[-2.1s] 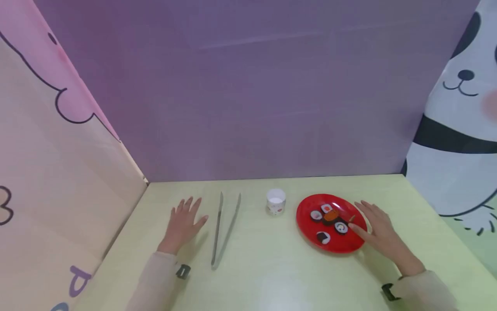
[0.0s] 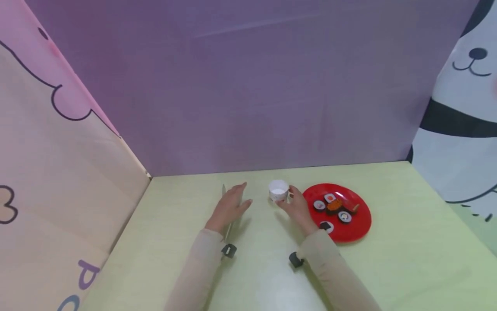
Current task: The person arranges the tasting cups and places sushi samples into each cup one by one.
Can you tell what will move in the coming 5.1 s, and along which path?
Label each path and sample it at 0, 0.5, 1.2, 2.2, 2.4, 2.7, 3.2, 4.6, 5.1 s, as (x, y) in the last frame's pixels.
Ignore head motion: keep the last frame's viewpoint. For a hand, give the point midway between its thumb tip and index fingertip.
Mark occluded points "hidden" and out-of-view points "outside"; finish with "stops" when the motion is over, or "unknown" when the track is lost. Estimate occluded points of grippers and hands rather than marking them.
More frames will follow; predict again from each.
small white paper cup: (279, 189) (279, 189) (280, 189) (280, 188) (280, 188) (280, 188) (280, 187) (262, 167) (255, 178)
left hand: (249, 191) (263, 190) (278, 194) (280, 196) (281, 195) (281, 195) (280, 194) (267, 176) (261, 184)

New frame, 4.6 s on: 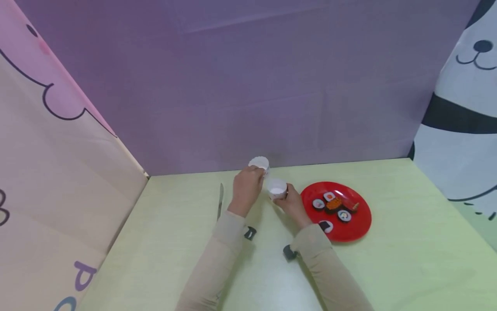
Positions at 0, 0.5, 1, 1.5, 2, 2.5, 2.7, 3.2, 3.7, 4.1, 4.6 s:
small white paper cup: (259, 166) (253, 177) (253, 186) (256, 190) (258, 190) hidden hidden hidden (257, 190) stops
left hand: (264, 174) (259, 183) (259, 193) (261, 197) (263, 199) (265, 196) (266, 192) (275, 193) (281, 195) stops

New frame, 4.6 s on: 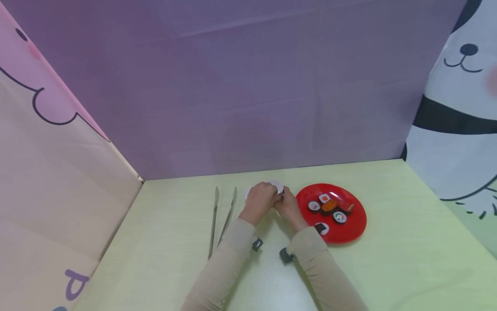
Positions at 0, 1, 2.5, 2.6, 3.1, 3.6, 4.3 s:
small white paper cup: (275, 188) (275, 187) (256, 203) (256, 203) (256, 209) stops
left hand: (276, 196) (272, 189) (258, 206) (259, 208) (260, 215) stops

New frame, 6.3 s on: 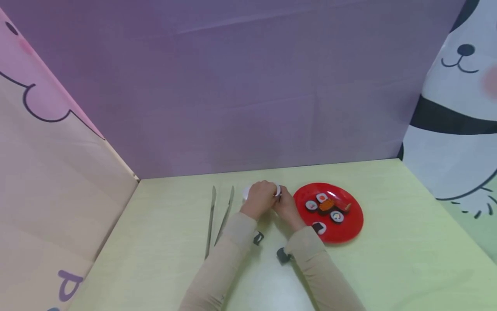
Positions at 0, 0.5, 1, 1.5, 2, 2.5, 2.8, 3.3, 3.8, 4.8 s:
small white paper cup: (276, 191) (276, 191) (276, 192) (274, 190) (273, 190) (270, 193) (270, 199) (270, 209) (270, 219) (272, 220)
left hand: (275, 197) (275, 197) (276, 195) (272, 191) (271, 190) (269, 199) (266, 206) (268, 217) (269, 226) (274, 225)

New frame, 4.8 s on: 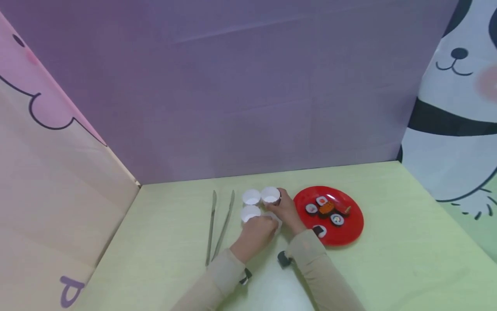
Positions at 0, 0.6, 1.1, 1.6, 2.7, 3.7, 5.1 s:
small white paper cup: (270, 196) (270, 196) (270, 196) (270, 196) (274, 195) (269, 188) (254, 218)
left hand: (274, 228) (276, 224) (270, 203) (269, 201) (273, 202) (265, 198) (258, 228)

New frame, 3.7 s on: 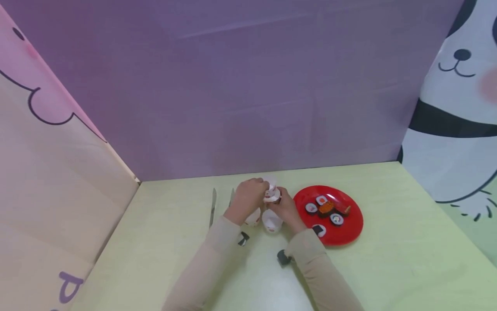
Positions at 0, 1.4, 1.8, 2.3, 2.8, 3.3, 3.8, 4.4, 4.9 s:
small white paper cup: (269, 187) (254, 216) (253, 220) (254, 228) (254, 231) (252, 232) stops
left hand: (265, 197) (258, 227) (255, 226) (256, 231) (256, 234) (254, 233) (256, 222) (263, 204) (269, 202)

